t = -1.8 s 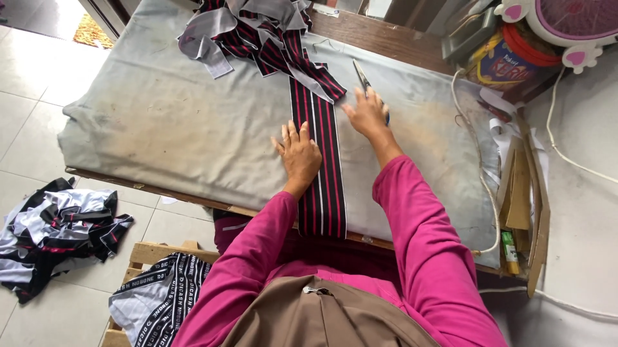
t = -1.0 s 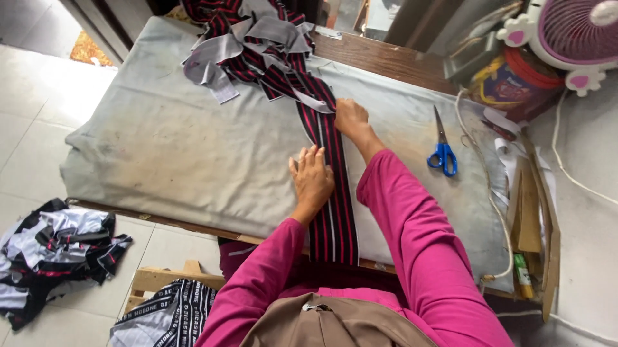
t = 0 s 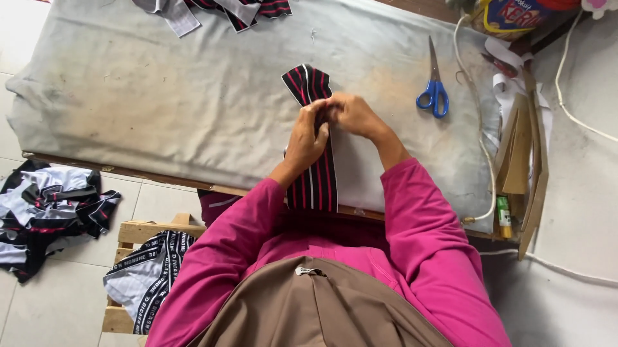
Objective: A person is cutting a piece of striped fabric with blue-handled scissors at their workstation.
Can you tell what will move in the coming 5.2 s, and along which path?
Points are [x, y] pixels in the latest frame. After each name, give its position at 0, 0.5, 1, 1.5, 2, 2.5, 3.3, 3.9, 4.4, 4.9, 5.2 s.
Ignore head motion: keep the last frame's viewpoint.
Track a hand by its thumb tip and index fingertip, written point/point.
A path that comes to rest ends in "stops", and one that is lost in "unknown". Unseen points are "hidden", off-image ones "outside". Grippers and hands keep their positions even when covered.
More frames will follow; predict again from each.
long black fabric strip with pink and white stripes: [313, 135] [335, 137] [352, 92] [347, 81] [343, 92] [342, 106] [349, 85] stops
left hand: [325, 126]/[326, 103] [339, 92]/[335, 95] [338, 140]/[345, 109] [340, 151]/[348, 140] [338, 161]/[353, 143] [345, 187]/[334, 183] [354, 178]/[355, 143] [361, 176]/[363, 144] [360, 170]/[362, 141] [352, 150]/[358, 134] [353, 153]/[356, 132]
right hand: [335, 110]/[329, 102] [378, 97]/[375, 85] unknown

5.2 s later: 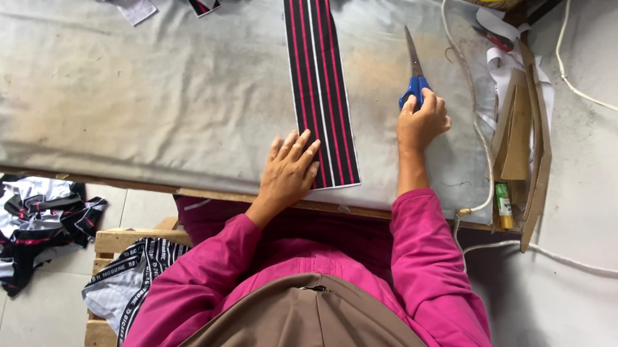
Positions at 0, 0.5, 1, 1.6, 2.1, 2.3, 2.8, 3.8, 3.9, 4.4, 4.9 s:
blue-handled scissors: [417, 79] [426, 66] [428, 55] [421, 59] [397, 98] [377, 129] [348, 239] [321, 232] [322, 233] [316, 223] [314, 217]
left hand: [318, 164]/[320, 141] [338, 79]/[330, 47] [347, 49]/[326, 16] [324, 149]/[320, 109] [320, 172]/[318, 136] [315, 169]/[315, 138] [304, 160]/[306, 135] stops
right hand: [412, 100]/[424, 92] [409, 97]/[419, 90] [404, 95]/[415, 87] [400, 95]/[414, 84] [389, 128]/[402, 129] [388, 158]/[393, 159] [361, 275]/[356, 272] [331, 262]/[328, 266] [331, 261]/[328, 267] [328, 252]/[325, 259] [329, 245]/[325, 252]

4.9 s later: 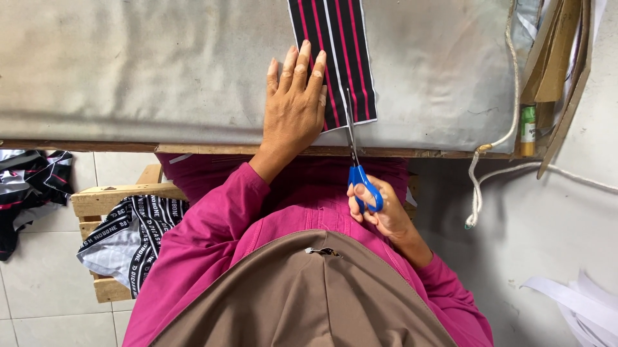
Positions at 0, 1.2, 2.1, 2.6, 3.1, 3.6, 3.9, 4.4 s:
blue-handled scissors: [355, 164] [349, 147] [347, 128] [346, 119] [344, 109] [341, 93] [339, 78] [344, 70]
left hand: [322, 86]/[323, 54] [319, 90]/[321, 57] [340, 104]/[313, 57] [326, 101]/[313, 58] [325, 102]/[313, 59] [325, 101]/[313, 58] [329, 103]/[316, 57] [331, 106]/[320, 60]
right hand: [356, 187]/[350, 194] [348, 170]/[349, 179] [348, 147]/[347, 160] [346, 139]/[346, 152] [343, 125]/[343, 142] [342, 107]/[340, 126] [339, 90]/[335, 115] [338, 80]/[339, 105]

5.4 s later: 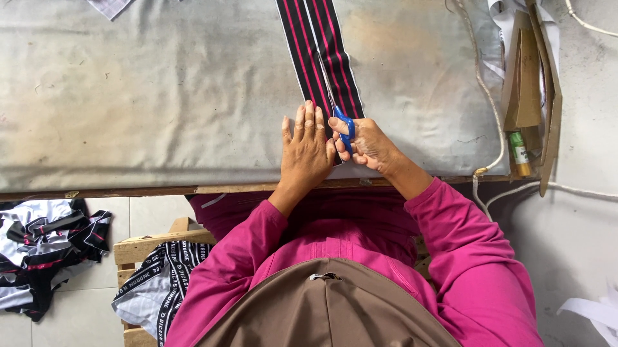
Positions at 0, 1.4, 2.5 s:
blue-handled scissors: [335, 108] [368, 106] [471, 44]
long black fabric strip with pink and white stripes: [320, 67] [320, 67] [363, 94]
left hand: [331, 143]/[319, 109] [332, 145]/[322, 112] [367, 219]/[367, 215]
right hand: [330, 115]/[333, 135] [367, 117]/[369, 128] [398, 209]/[404, 205]

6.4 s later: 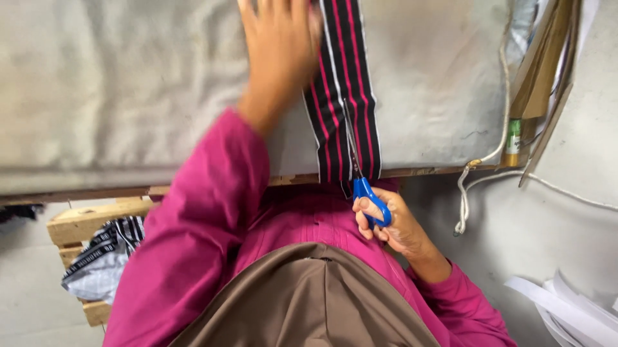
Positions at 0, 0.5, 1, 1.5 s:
left hand: [321, 34]/outside [341, 147]/[317, 97] [344, 170]/[319, 104] [342, 177]/[317, 105]
right hand: [360, 200]/[356, 210] [355, 197]/[353, 206] [355, 192]/[355, 204] [356, 178]/[351, 191]

